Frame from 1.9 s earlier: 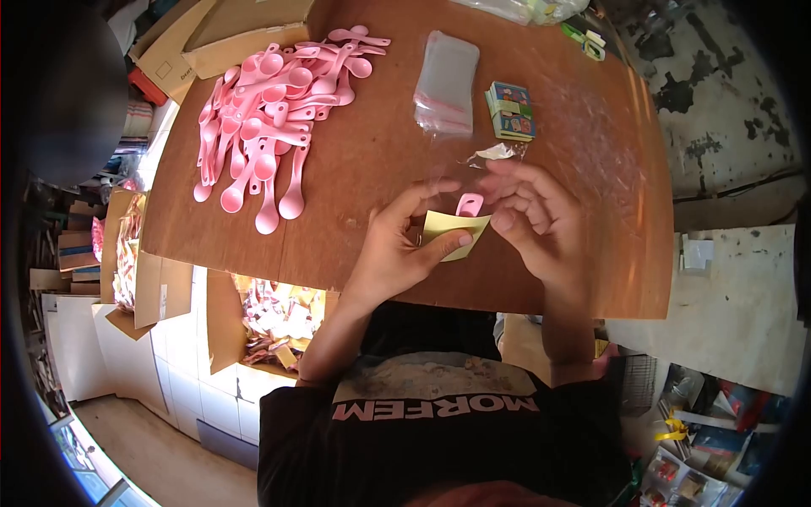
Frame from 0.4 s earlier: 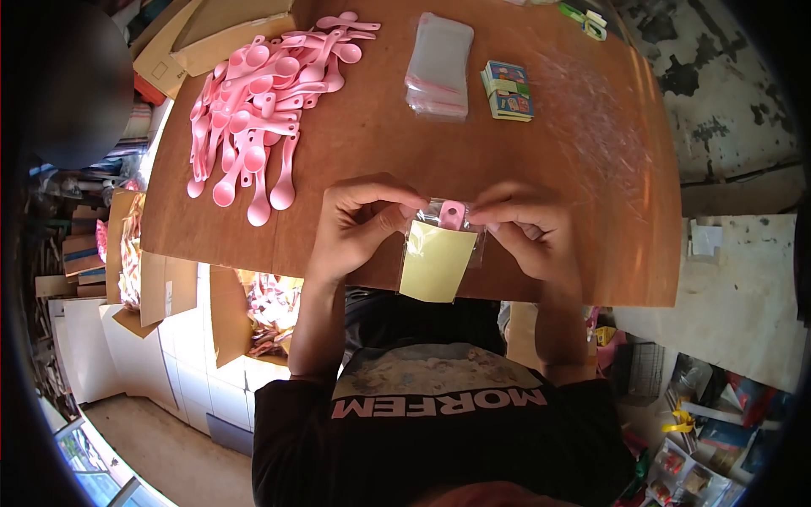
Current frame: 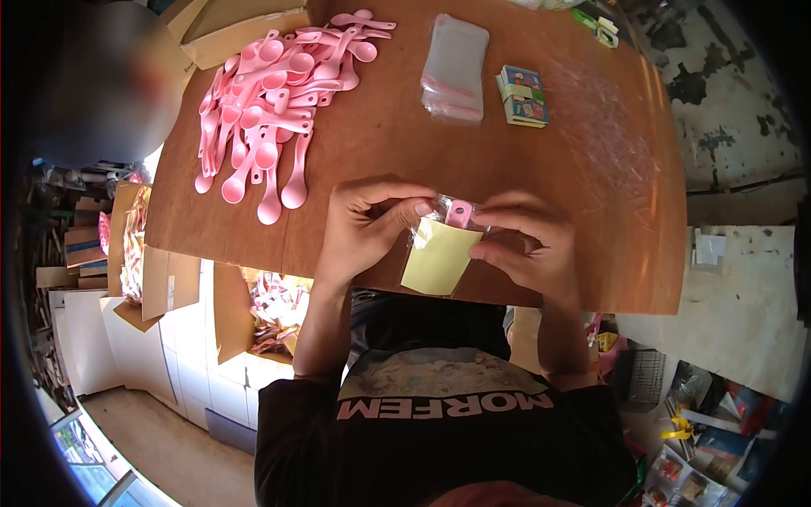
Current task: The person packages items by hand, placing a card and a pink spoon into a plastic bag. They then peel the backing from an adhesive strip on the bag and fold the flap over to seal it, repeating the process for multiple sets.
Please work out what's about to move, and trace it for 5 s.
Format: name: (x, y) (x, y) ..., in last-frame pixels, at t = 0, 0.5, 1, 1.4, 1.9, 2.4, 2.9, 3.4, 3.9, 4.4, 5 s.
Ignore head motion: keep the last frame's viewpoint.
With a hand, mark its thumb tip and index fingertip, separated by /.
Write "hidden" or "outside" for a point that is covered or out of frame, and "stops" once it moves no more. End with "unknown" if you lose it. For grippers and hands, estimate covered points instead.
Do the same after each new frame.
clear bag packed with card and pink spoon: (442, 248) (323, 337) hidden hidden hidden hidden hidden hidden hidden hidden hidden
clear plastic bag: hidden hidden (453, 63) (456, 65) (485, 92) (448, 205) (422, 166) (472, 220) (465, 224) (453, 233) (461, 237)
blue picture card with yellow back: hidden hidden hidden hidden hidden (535, 95) (537, 130) (499, 147) (494, 175) (506, 177) (473, 217)
left hand: (429, 213)/(433, 197) (317, 341)/(319, 318) (322, 314)/(331, 307) (407, 241)/(430, 217) (410, 129)/(443, 104) (440, 209)/(443, 198) (419, 169)/(429, 168) (459, 213)/(471, 193) (459, 209)/(466, 187) (454, 206)/(454, 162) (468, 226)/(468, 162)
right hand: (474, 248)/(476, 220) (468, 265)/(458, 231) (463, 92)/(462, 88) (474, 83)/(468, 83) (500, 102)/(501, 100) (529, 121)/(532, 108) (572, 142)/(573, 131) (555, 139)/(548, 129) (543, 162)/(542, 156) (551, 170)/(553, 162) (514, 203)/(513, 193)

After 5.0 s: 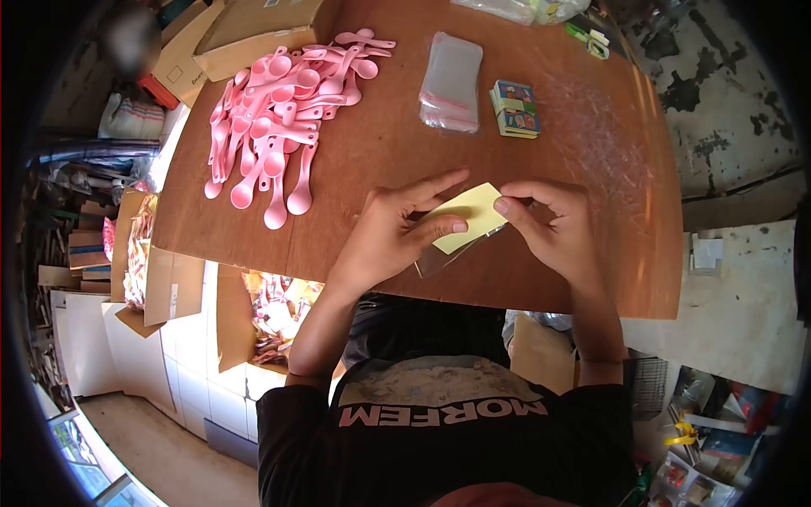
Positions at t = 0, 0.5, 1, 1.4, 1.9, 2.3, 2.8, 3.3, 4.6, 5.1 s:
clear plastic bag: (454, 236) (460, 225) (460, 226) (343, 203) (271, 218) (271, 219) (300, 196) (345, 199) (364, 202) (374, 210)
blue picture card with yellow back: (464, 217) (450, 243) (383, 211) (328, 187) (242, 206) (241, 208) (271, 187) (310, 190) (332, 191) (335, 194)
pink plastic spoon: (362, 41) (362, 41) (362, 41) (362, 41) (362, 41) (368, 34) (425, 205) (419, 219) (411, 214) (404, 213)
left hand: (460, 226)/(459, 168) (466, 226)/(467, 171) (470, 244)/(468, 183) (296, 189)/(370, 156) (241, 202)/(258, 174) (245, 203)/(256, 175) (283, 179)/(283, 152) (349, 182)/(317, 149) (380, 192)/(356, 153) (387, 201)/(370, 156)
right hand: (501, 202)/(500, 194) (483, 232)/(478, 217) (471, 242)/(457, 218) (398, 214)/(378, 197) (377, 40)/(375, 29) (385, 39)/(390, 32) (462, 215)/(459, 207) (457, 233)/(454, 225) (455, 235)/(448, 218) (460, 239)/(461, 219)

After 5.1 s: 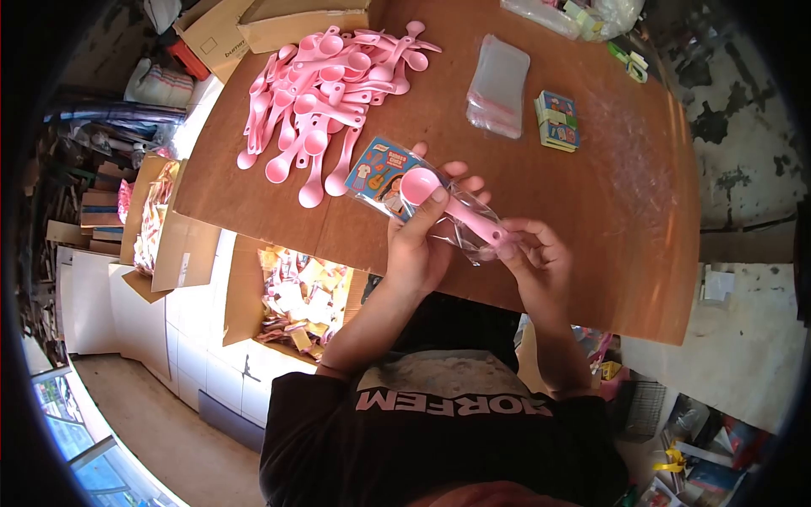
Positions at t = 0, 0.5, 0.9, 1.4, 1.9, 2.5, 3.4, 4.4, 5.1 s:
clear plastic bag: (424, 200) (461, 207) (531, 169) (503, 204) (516, 212) (515, 236) (540, 267) (535, 218) (530, 184)
blue picture card with yellow back: (388, 179) (443, 187) (516, 174) (496, 224) (499, 233) (488, 267) (512, 299) hidden hidden
pink plastic spoon: (452, 208) (459, 192) (526, 163) (509, 199) (511, 221) (501, 242) (530, 280) (528, 219) (524, 205)
thin clear adhesive backing strip: hidden hidden hidden hidden hidden hidden (562, 212) (651, 150) hidden
left hand: (443, 193)/(425, 147) (481, 201)/(487, 174) (480, 264)/(520, 260) (502, 194)/(499, 168) (506, 199)/(505, 176) (511, 204)/(512, 178) (540, 230)/(548, 215) (515, 192)/(518, 168) (533, 203)/(527, 155)
right hand: (504, 240)/(506, 221) (499, 239)/(515, 222) (576, 161)/(575, 151) (522, 188)/(514, 183) (526, 186)/(524, 172) (547, 173)/(541, 160) (573, 235)/(583, 224) (652, 159)/(657, 147) (557, 188)/(559, 175)

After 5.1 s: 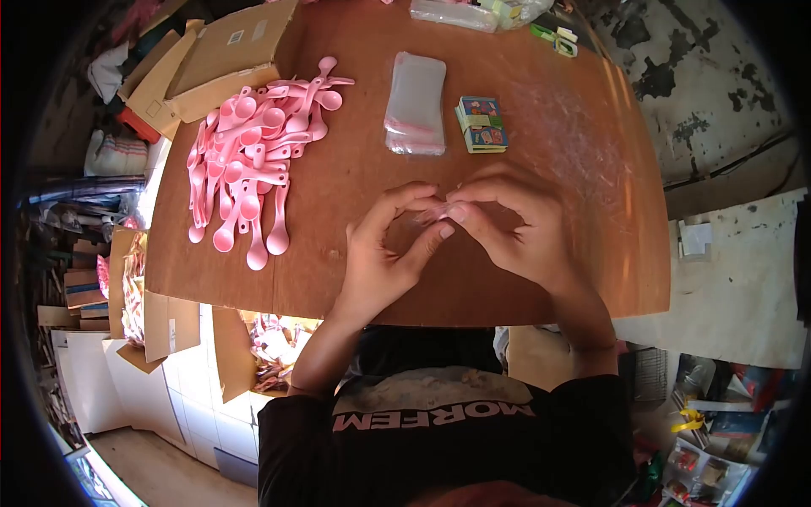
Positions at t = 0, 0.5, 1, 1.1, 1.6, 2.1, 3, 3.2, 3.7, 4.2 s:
clear plastic bag: (433, 215) (432, 237) (423, 269) (421, 271) (412, 267) (297, 375) hidden hidden hidden hidden
blue picture card with yellow back: hidden (431, 257) (422, 284) (419, 285) (412, 280) (296, 381) hidden hidden hidden hidden
pink plastic spoon: (433, 238) (433, 228) (426, 241) (424, 243) (415, 243) hidden hidden hidden hidden hidden
clear plastic bag: hidden hidden hidden hidden hidden hidden (391, 184) (407, 273) (396, 222) (428, 246)
blue picture card with yellow back: hidden hidden hidden hidden hidden hidden hidden (458, 116) (485, 142) (452, 164)
left hand: (446, 230)/(427, 185) (417, 222)/(413, 198) (396, 230)/(402, 212) (392, 235)/(399, 217) (391, 251)/(395, 235) (307, 364)/(310, 350) (353, 282)/(350, 247) (402, 285)/(398, 248) (380, 235)/(370, 209) (408, 253)/(412, 220)
right hand: (459, 214)/(458, 201) (457, 217)/(449, 204) (462, 226)/(452, 220) (462, 232)/(452, 228) (448, 256)/(440, 242) (445, 216)/(440, 192) (402, 217)/(404, 213) (417, 251)/(413, 246) (506, 168)/(503, 160) (498, 156)/(489, 151)

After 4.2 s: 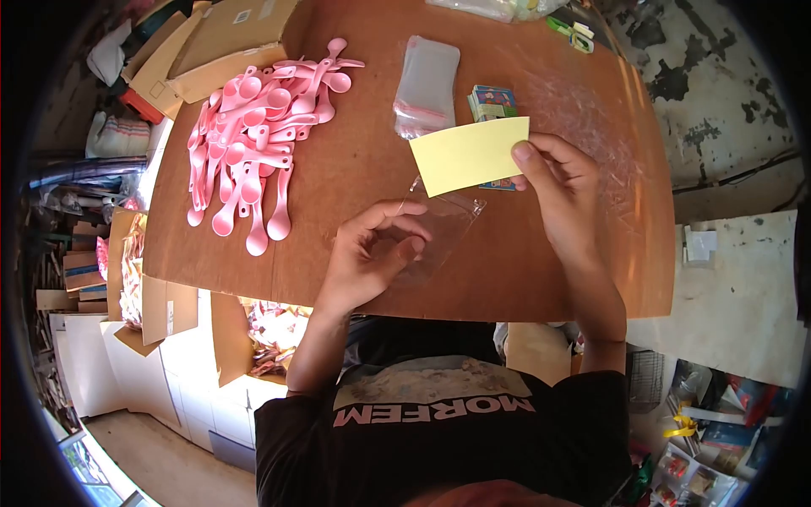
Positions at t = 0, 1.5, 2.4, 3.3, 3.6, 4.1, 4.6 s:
clear plastic bag: (437, 238) (382, 261) (420, 249) (422, 248) (420, 186) (337, 222) (309, 223)
blue picture card with yellow back: (470, 155) (442, 191) (431, 234) (403, 274) (380, 190) (291, 205) (256, 215)
left hand: (416, 245)/(422, 211) (404, 233)/(402, 204) (433, 239)/(438, 216) (447, 229)/(446, 202) (421, 267)/(406, 250) (315, 194)/(316, 170) (281, 202)/(275, 175)
right hand: (518, 149)/(507, 143) (490, 176)/(486, 171) (468, 217)/(468, 205) (444, 254)/(439, 238) (465, 200)/(448, 190) (421, 245)/(403, 234) (374, 265)/(356, 238)

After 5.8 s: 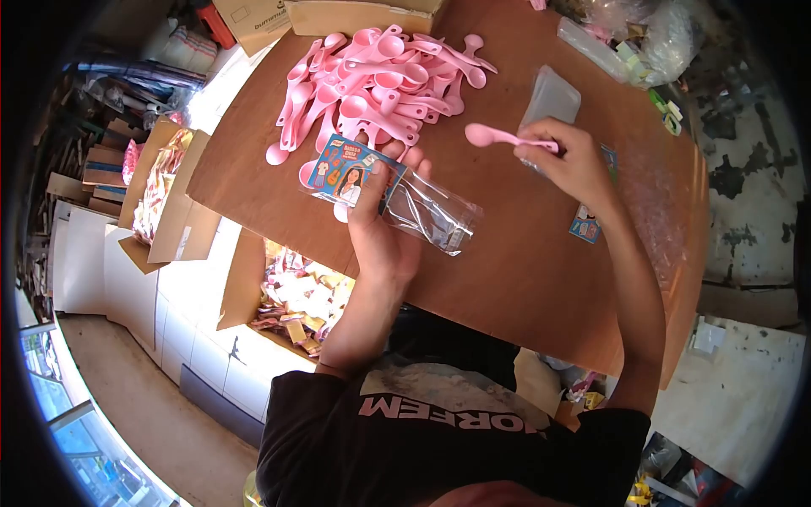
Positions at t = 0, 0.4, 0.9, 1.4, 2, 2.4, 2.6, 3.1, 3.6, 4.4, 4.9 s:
clear plastic bag: (398, 198) (443, 197) (491, 220) (502, 224) (525, 242) (605, 254) (624, 246) (574, 280) (569, 299) (580, 273) (567, 254)
blue picture card with yellow back: (354, 175) (405, 172) (467, 190) (473, 195) (494, 223) (591, 253) (614, 258) (554, 307) (549, 322) (577, 280) hidden
pink plastic spoon: (509, 138) (548, 267) (539, 253) (532, 249) (520, 239) (602, 250) (619, 243) (564, 275) hidden hidden hidden
thin clear adhesive backing strip: hidden hidden hidden hidden hidden hidden hidden hidden (596, 250) (681, 200) hidden
left hand: (375, 167)/(369, 139) (425, 164)/(437, 148) (498, 194)/(474, 160) (512, 205)/(481, 165) (516, 217)/(526, 212) (543, 221)/(565, 230) (517, 221)/(497, 196) (575, 245)/(578, 241) (574, 267)/(584, 248) (565, 257)/(569, 237) (563, 232)/(563, 222)
right hand: (520, 152)/(528, 144) (577, 290)/(578, 271) (554, 286)/(564, 267) (547, 283)/(559, 268) (553, 284)/(592, 265) (641, 256)/(648, 248) (654, 228)/(659, 222) (605, 255)/(602, 249) (604, 262)/(617, 262) (722, 224)/(715, 213) (581, 265)/(593, 237)

